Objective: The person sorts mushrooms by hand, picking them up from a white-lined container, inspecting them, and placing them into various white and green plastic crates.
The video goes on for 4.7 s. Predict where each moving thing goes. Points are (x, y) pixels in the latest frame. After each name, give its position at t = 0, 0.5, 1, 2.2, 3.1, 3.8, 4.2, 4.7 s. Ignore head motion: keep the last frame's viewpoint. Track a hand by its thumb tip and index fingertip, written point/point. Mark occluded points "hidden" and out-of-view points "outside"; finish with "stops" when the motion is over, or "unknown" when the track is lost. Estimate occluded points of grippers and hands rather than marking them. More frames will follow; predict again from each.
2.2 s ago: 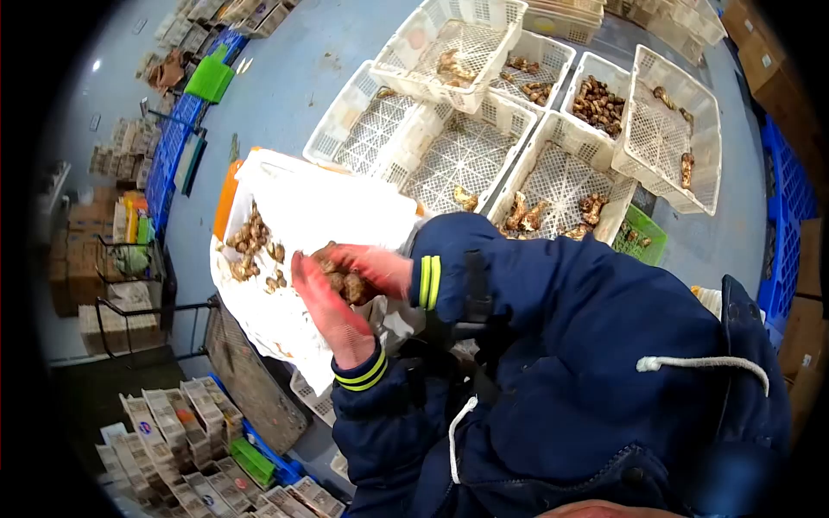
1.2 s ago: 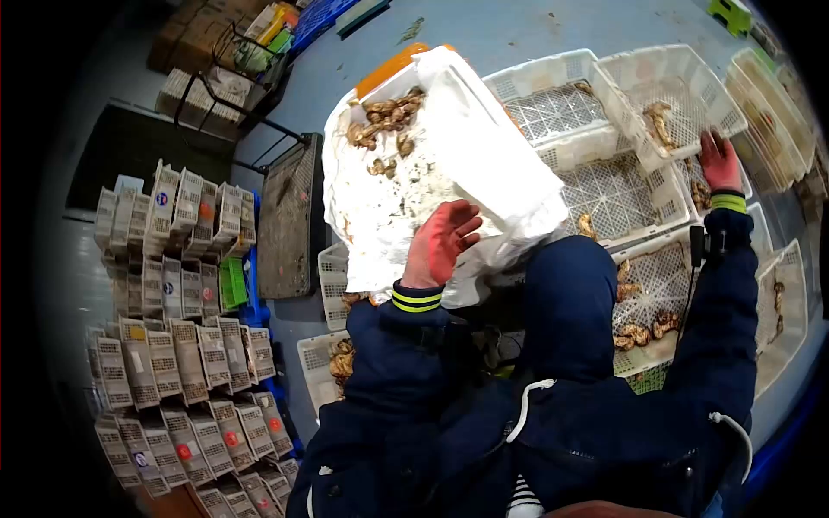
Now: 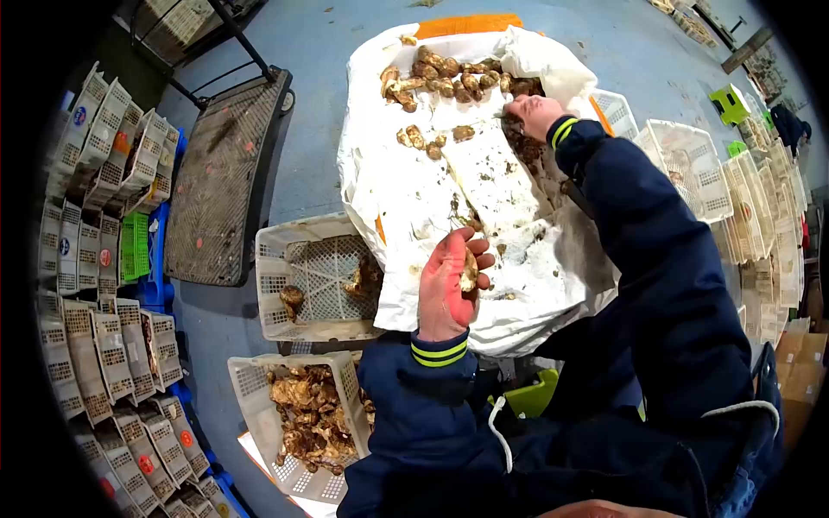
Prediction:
small curved pale mushroom: (469, 269) (461, 251) (474, 263) (469, 258) (461, 274) (456, 271) (464, 281) (472, 286)
small dark brown mushroom: hidden (526, 135) hidden (467, 232) (462, 246) (459, 246) (468, 251) (478, 251)
white liner sheet: (473, 194) (473, 194) (473, 194) (473, 194) (479, 189) (494, 191) (492, 182) (492, 182)
left hand: (452, 237)/(467, 228) (426, 228)/(455, 217) (457, 235)/(467, 221) (423, 240)/(455, 216) (441, 240)/(452, 232) (435, 241)/(451, 232) (446, 245)/(457, 234) (464, 246)/(466, 235)
right hand: (523, 114)/(510, 104) (535, 134)/(510, 109) (495, 222)/(469, 182) (487, 236)/(463, 210) (556, 63)/(564, 39) (630, 60)/(636, 55) (498, 67)/(506, 50) (544, 70)/(533, 66)

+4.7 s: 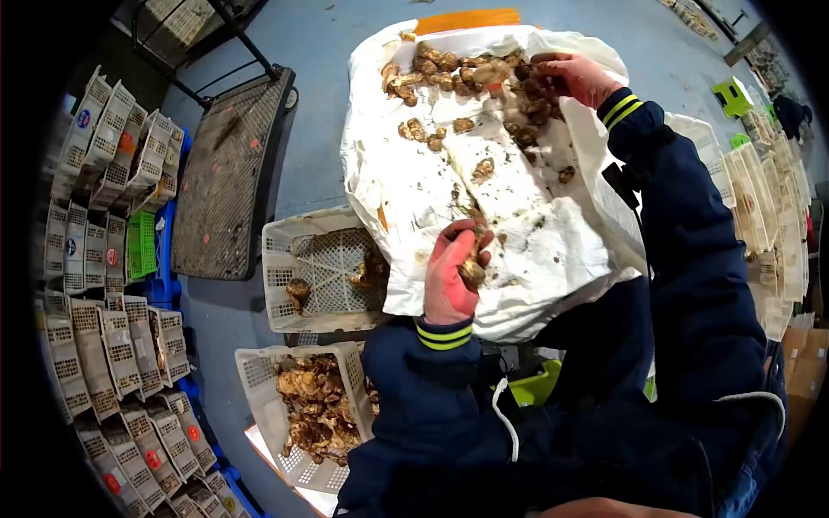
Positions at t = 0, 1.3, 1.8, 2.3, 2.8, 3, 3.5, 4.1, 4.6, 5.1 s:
small curved pale mushroom: (471, 271) (538, 287) hidden hidden hidden hidden hidden (491, 282) (485, 276) (512, 286)
large brown-capped mushroom: hidden (515, 232) (480, 208) (495, 212) (489, 219) (494, 219) (519, 221) (497, 225) (493, 217) (521, 231)
thick mottled mushroom: hidden hidden hidden hidden hidden hidden hidden (636, 354) (608, 350) (616, 345)
left hand: (463, 232)/(465, 222) (537, 261)/(532, 243) (508, 245)/(497, 236) (516, 252)/(487, 243) (510, 254)/(489, 251) (511, 257)/(485, 254) (501, 237)/(522, 249) (498, 229)/(502, 236) (501, 250)/(487, 209) (523, 237)/(518, 233)
right hand: (539, 62)/(529, 59) (530, 231)/(497, 194) (523, 234)/(505, 224) (516, 237)/(518, 233) (522, 245)/(509, 222) (514, 237)/(510, 227) (545, 230)/(539, 209) (669, 356)/(665, 350) (609, 347)/(608, 349) (617, 348)/(619, 343)

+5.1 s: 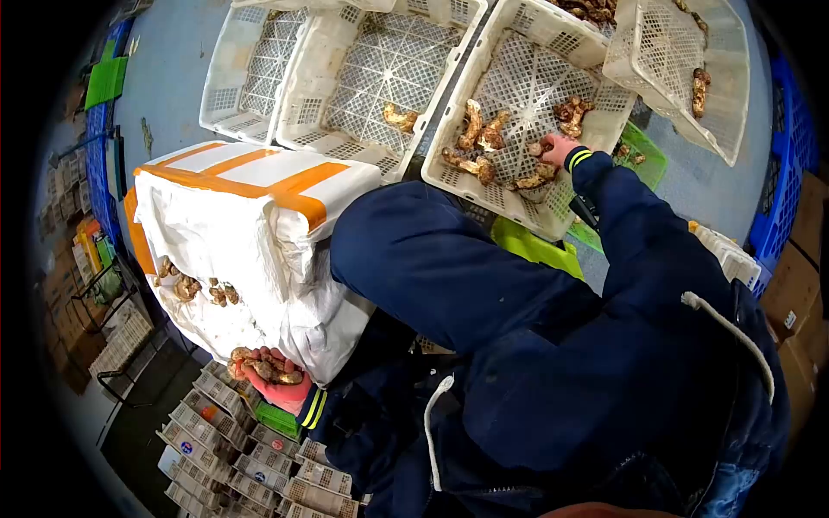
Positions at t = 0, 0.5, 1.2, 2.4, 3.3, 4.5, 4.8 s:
small curved pale mushroom: (282, 374) (279, 375) (282, 373) (283, 372) (282, 376) (282, 353) (282, 347)
large brown-capped mushroom: (246, 364) (246, 368) (243, 367) (244, 366) (244, 370) (226, 416) (252, 419)
large long-stemmed mushroom: (469, 164) (469, 164) (469, 164) (486, 162) (476, 120) (235, 316) (235, 316)
thick mottled mushroom: (538, 149) (520, 147) (520, 147) hidden hidden hidden hidden
dark round-capped mushroom: (567, 113) (554, 118) (535, 115) (534, 121) hidden hidden hidden
left hand: (247, 371)/(253, 352) (245, 370)/(252, 352) (243, 368)/(249, 350) (245, 369)/(253, 352) (244, 371)/(251, 356) (243, 408)/(245, 374) (261, 420)/(262, 416)
right hand: (540, 153)/(545, 136) (555, 94)/(583, 92) (539, 93)/(534, 84) (466, 140)/(474, 138) (465, 127)/(459, 110) (298, 418)/(278, 430) (274, 443)/(256, 453)

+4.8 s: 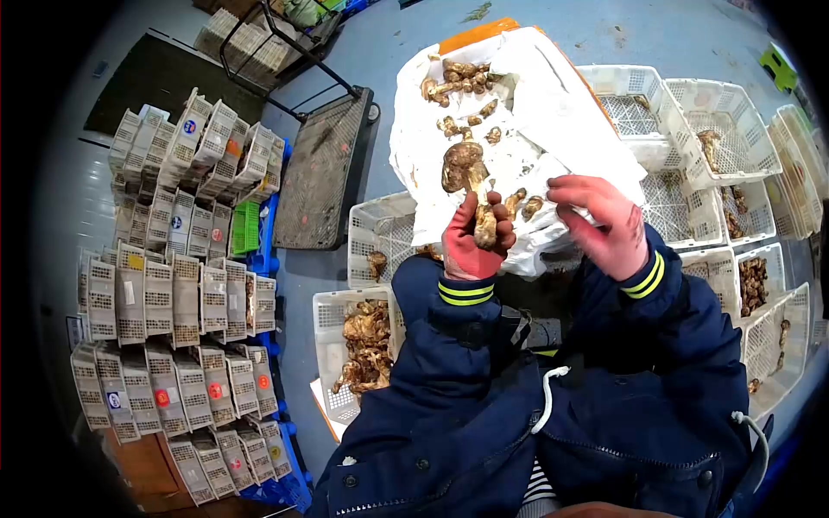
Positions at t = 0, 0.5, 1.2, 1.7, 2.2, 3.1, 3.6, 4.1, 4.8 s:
large brown-capped mushroom: (469, 181) (454, 186) (320, 324) (370, 294) (406, 266) hidden hidden hidden hidden
large long-stemmed mushroom: (470, 148) (470, 148) (470, 148) (470, 148) (470, 148) (447, 126) (460, 177) (474, 185) (488, 182)
left hand: (464, 192)/(492, 193) (460, 197)/(483, 191) (323, 323)/(333, 314) (382, 302)/(386, 294) (416, 269)/(424, 272) (415, 202)/(412, 188) (470, 206)/(472, 206) (464, 184)/(472, 186) (487, 207)/(478, 177)
right hand: (571, 214)/(559, 191) (521, 207)/(513, 195) (529, 159)/(524, 150) (528, 143)/(526, 134) (533, 125)/(543, 122) (456, 103)/(446, 112) (572, 155)/(559, 151) (718, 346)/(715, 343) (650, 324)/(659, 334)

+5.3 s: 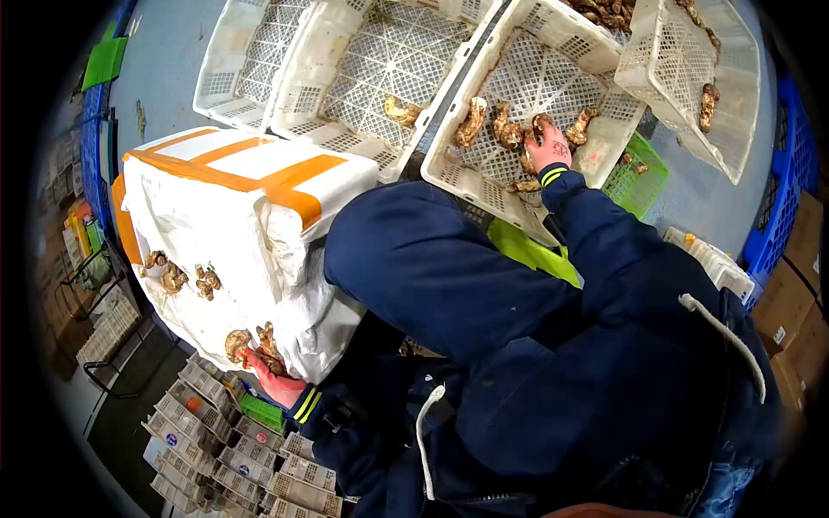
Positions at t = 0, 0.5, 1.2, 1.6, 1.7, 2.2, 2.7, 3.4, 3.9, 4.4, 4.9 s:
large long-stemmed mushroom: (247, 350) (246, 349) (247, 348) (246, 351) (246, 352) (237, 375) (235, 407) (253, 413) (246, 422) stops
dark round-capped mushroom: (541, 124) (541, 124) (548, 108) (542, 78) (542, 74) (539, 114) hidden hidden hidden hidden hidden
stubby brown mushroom: (506, 128) (498, 142) (482, 185) (482, 185) (482, 185) hidden hidden hidden hidden hidden hidden
left hand: (276, 361)/(245, 346) (268, 356)/(247, 345) (270, 358)/(247, 345) (275, 359)/(246, 348) (272, 356)/(248, 347) (242, 385)/(247, 364) (268, 410)/(256, 389) (280, 400)/(265, 392) (272, 421)/(268, 402) (275, 426)/(269, 399) (281, 421)/(259, 405)
right hand: (526, 138)/(541, 120) (501, 157)/(505, 123) (543, 107)/(547, 108) (546, 84)/(523, 78) (546, 82)/(522, 75) (529, 94)/(529, 99) (221, 392)/(214, 371) (263, 410)/(252, 406) (263, 420)/(263, 410) (233, 415)/(210, 383) (245, 417)/(230, 388)

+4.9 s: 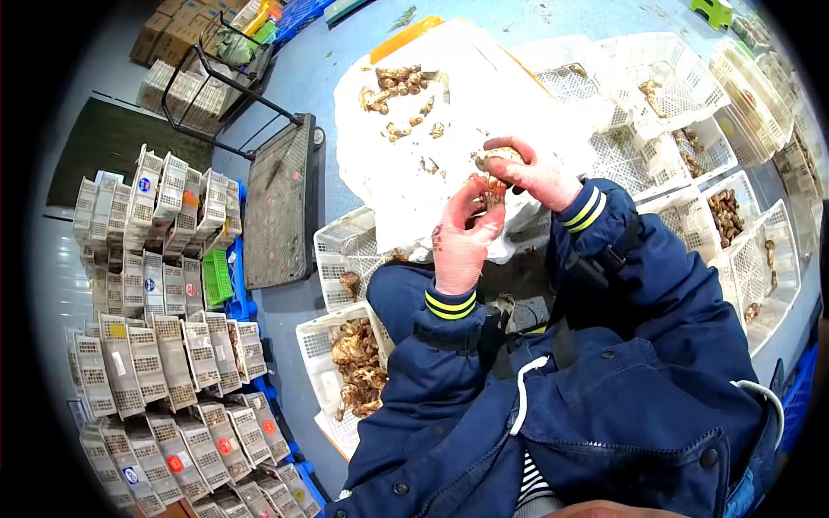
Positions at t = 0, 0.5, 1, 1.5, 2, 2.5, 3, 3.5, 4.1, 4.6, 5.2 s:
small curved pale mushroom: (468, 188) (468, 188) (468, 188) (468, 188) (468, 188) (468, 188) (468, 186) (455, 182) (438, 177) (403, 207) (418, 185)
small dark brown mushroom: (486, 188) (486, 188) (486, 188) (486, 188) (486, 188) (486, 188) (486, 184) (475, 192) (458, 187) stops
large long-stemmed mushroom: (497, 171) (496, 179) (492, 183) (492, 163) (506, 167) (735, 158) hidden hidden hidden hidden hidden
left hand: (499, 203)/(486, 182) (491, 225)/(488, 220) (500, 230)/(479, 196) (476, 222)/(474, 221) (490, 203)/(490, 198) (512, 257)/(511, 252) (475, 185)/(457, 183) (473, 195)/(458, 192) (425, 176)/(431, 163) (391, 195)/(402, 189) (381, 183)/(420, 163)
right hand: (492, 165)/(486, 150) (486, 165)/(489, 152) (493, 145)/(486, 150) (508, 137)/(496, 126) (507, 147)/(508, 124) (744, 160)/(737, 154) (505, 180)/(490, 166) (482, 191)/(465, 175) (480, 140)/(463, 129) (457, 166)/(445, 161) (523, 111)/(514, 104)

